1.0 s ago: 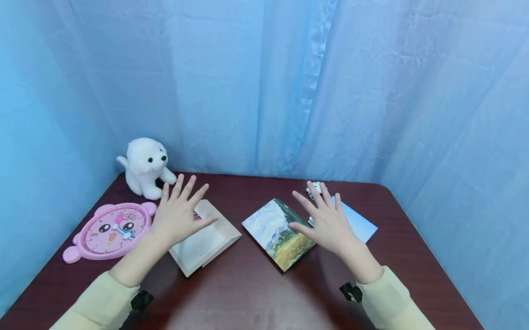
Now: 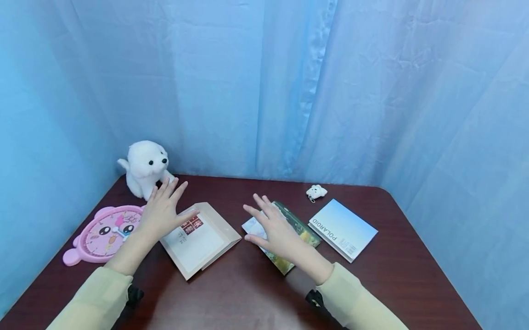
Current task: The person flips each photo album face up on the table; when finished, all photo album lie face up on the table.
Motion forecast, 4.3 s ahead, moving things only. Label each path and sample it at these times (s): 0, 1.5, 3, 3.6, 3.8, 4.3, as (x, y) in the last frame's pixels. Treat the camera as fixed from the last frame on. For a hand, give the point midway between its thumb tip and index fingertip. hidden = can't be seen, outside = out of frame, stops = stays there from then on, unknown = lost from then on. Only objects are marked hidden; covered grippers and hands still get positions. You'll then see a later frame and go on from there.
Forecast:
beige photo album with red characters: (198, 240) (198, 240) (201, 234) (209, 230) (212, 228) (219, 215)
left hand: (197, 196) (201, 212) (205, 199) (207, 197) (208, 196) (207, 189)
right hand: (249, 220) (231, 233) (231, 227) (234, 223) stops

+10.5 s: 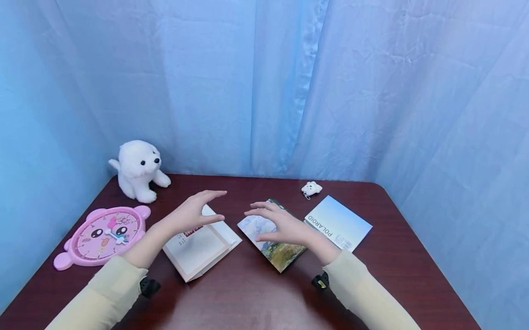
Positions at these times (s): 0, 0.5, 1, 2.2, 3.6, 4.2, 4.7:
green landscape painting photo album: (277, 235) (277, 235) (277, 235) (277, 234) (279, 232) (284, 227) (285, 223)
left hand: (230, 204) (252, 204) (266, 209) (274, 208) (269, 200) (269, 194) (267, 193)
right hand: (255, 226) (290, 225) (309, 230) (309, 231) (309, 227) (309, 226) (306, 223)

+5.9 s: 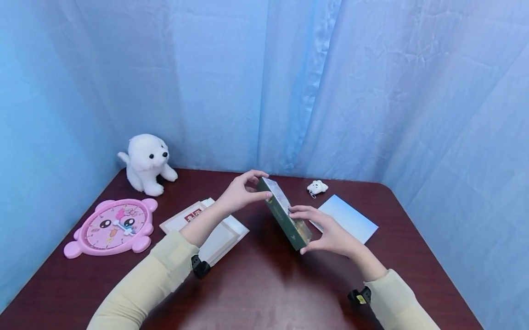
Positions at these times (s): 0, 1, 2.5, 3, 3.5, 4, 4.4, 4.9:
green landscape painting photo album: (285, 214) (281, 220) (279, 222) (277, 225) (276, 229) (277, 234) stops
left hand: (274, 185) (267, 195) (269, 202) (265, 206) (261, 212) (265, 215) (266, 217) (269, 213)
right hand: (298, 232) (287, 234) (297, 221) (293, 222) (292, 224) (294, 229) (295, 233) (301, 228)

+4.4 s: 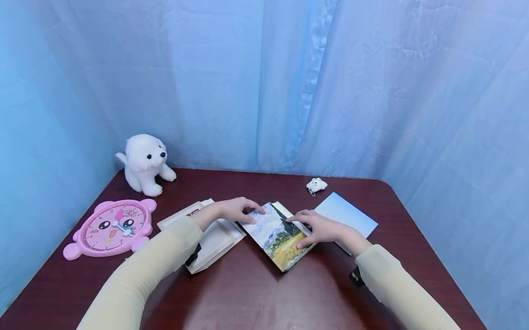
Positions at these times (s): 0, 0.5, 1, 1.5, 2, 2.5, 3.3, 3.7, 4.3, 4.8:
left hand: (265, 216) (268, 212) (289, 213) (311, 217) (316, 223) stops
right hand: (295, 232) (300, 226) (324, 215) (350, 210) (361, 214) (359, 216) (357, 217) (359, 217) (366, 222) (367, 217)

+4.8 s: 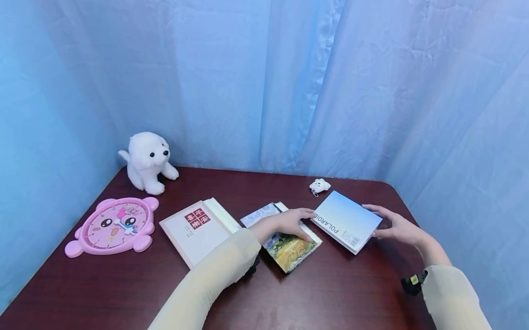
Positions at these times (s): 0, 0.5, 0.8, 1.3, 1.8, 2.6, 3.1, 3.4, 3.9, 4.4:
blue and white Polaroid photo album: (346, 222) (344, 221) (342, 218) (339, 215) (339, 205) (332, 205) (328, 208) (328, 208) (330, 210) (333, 212)
left hand: (318, 226) (318, 222) (318, 215) (319, 201) (320, 187) (316, 189) (313, 188) (313, 189) (314, 194) (319, 201)
right hand: (370, 219) (368, 213) (366, 209) (361, 210) (359, 208) (350, 217) (345, 219) (343, 220) (346, 221) (347, 225)

